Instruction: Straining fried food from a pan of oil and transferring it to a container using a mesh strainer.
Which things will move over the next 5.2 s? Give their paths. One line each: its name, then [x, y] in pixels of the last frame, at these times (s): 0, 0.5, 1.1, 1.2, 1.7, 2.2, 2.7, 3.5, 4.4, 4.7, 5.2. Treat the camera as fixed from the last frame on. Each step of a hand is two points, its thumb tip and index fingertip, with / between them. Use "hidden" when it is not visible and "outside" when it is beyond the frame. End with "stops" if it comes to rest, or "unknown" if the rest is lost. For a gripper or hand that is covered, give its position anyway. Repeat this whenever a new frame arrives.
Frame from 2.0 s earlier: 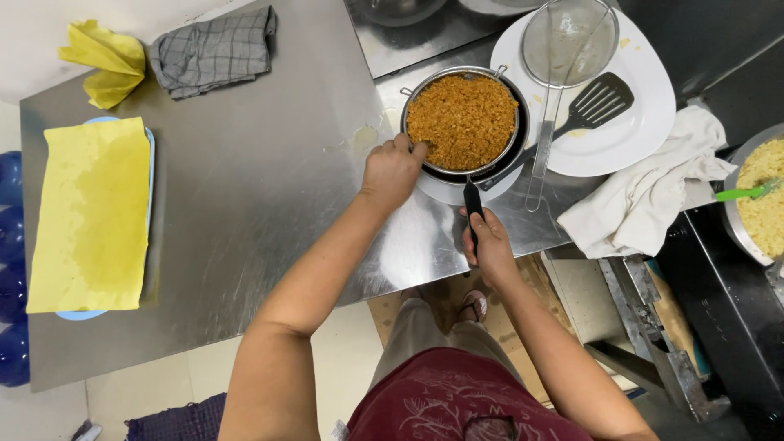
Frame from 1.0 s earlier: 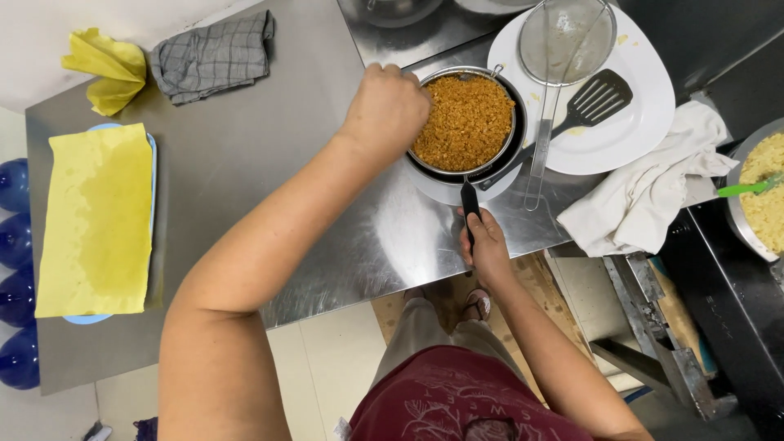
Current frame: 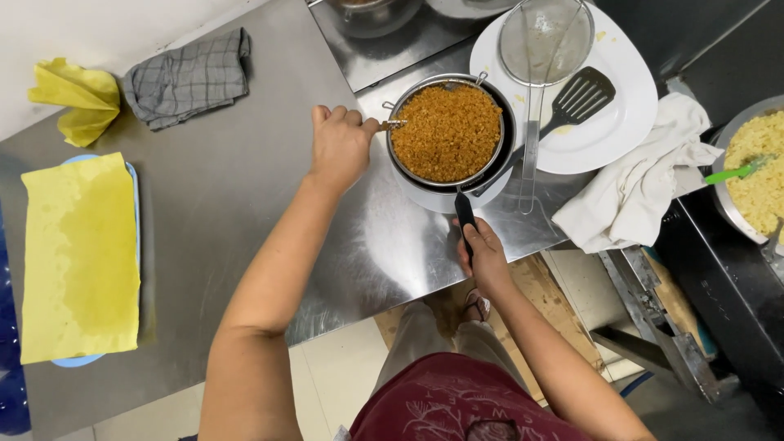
green-handled metal spoon: [388, 125] [394, 127] [399, 125] [400, 123] [412, 107] [408, 166] [416, 160] [406, 148] [442, 166] [433, 162] [427, 145]
left hand: [361, 135]/[372, 136] [368, 139]/[378, 140] [389, 132]/[392, 128] [388, 130]/[391, 126] [369, 110]/[381, 112] [384, 170]/[388, 171] [400, 173]/[402, 171] [395, 156]/[391, 153] [425, 189]/[427, 184] [417, 183]/[420, 180] [403, 154]/[408, 157]
right hand: [469, 227]/[454, 224] [469, 228]/[455, 226] [470, 228]/[456, 225] [470, 228]/[455, 225] [469, 227]/[453, 226] [466, 227]/[451, 226] [466, 227]/[452, 224] [461, 227]/[447, 224] [451, 229]/[437, 226] stops

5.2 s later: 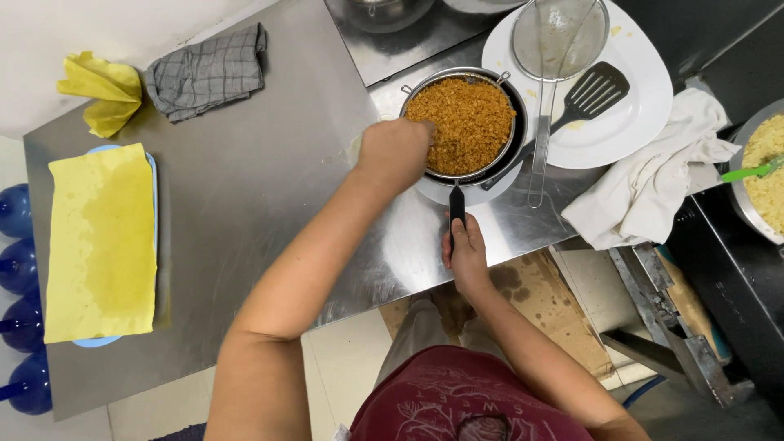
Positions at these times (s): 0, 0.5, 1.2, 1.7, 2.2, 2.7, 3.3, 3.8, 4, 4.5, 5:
green-handled metal spoon: [436, 135] [433, 134] [428, 133] [405, 127] [399, 107] [421, 85] [442, 73] [422, 84] [420, 79] [419, 91] [418, 95]
left hand: [412, 143]/[417, 146] [402, 173]/[414, 171] [404, 136]/[410, 138] [383, 129]/[382, 124] [386, 115]/[380, 110] [402, 86]/[405, 79] [427, 61]/[437, 65] [411, 77]/[424, 80] [394, 72]/[414, 72] [395, 88]/[414, 83] [403, 86]/[417, 92]
right hand: [459, 219]/[446, 215] [458, 220]/[445, 216] [458, 222]/[446, 219] [468, 218]/[454, 220] [475, 217]/[466, 221] [487, 219]/[475, 217] stops

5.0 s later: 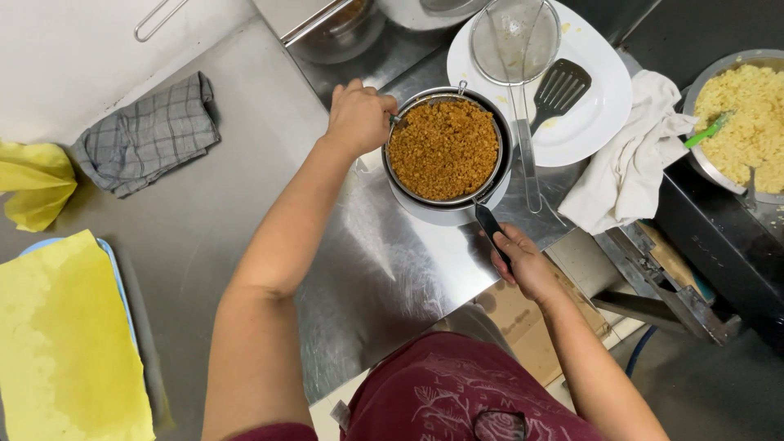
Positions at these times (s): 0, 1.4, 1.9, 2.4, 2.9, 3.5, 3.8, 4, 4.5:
green-handled metal spoon: [397, 121] [380, 141] [378, 142] [395, 135] [405, 132] [414, 152] [417, 160] stops
left hand: [381, 115]/[395, 118] [364, 139]/[367, 135] [369, 142]/[372, 139] [388, 137]/[385, 133] [379, 129]/[384, 137] [404, 204]/[412, 208] [409, 186]/[414, 194] [404, 173]/[407, 183] [394, 171]/[398, 180]
right hand: [497, 233]/[483, 235] [492, 236]/[477, 240] [490, 234]/[474, 238] [486, 233]/[473, 231] [485, 233]/[471, 230] [479, 237]/[465, 235] stops

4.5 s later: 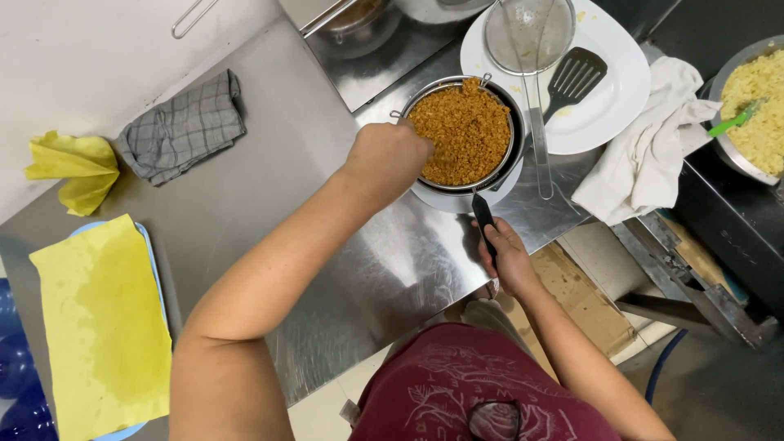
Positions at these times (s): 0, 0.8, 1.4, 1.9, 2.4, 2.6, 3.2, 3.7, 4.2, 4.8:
green-handled metal spoon: [428, 150] [427, 148] [405, 105] [419, 93] [421, 113] [410, 111] [441, 166] [417, 144] [414, 153] [416, 162]
left hand: [404, 155]/[407, 164] [398, 153]/[409, 154] [396, 111]/[402, 107] [412, 99]/[420, 92] [395, 116]/[401, 116] [390, 127]/[395, 123] [416, 179]/[431, 173] [400, 160]/[409, 154] [394, 176]/[400, 170] [397, 173]/[405, 148]
right hand: [488, 226]/[474, 222] [488, 225]/[473, 222] [488, 225]/[473, 222] [490, 225]/[476, 224] [491, 226]/[476, 224] [490, 226]/[476, 224] [491, 224]/[476, 222] [490, 225]/[475, 223] [482, 226]/[471, 225] [633, 277]/[629, 264]

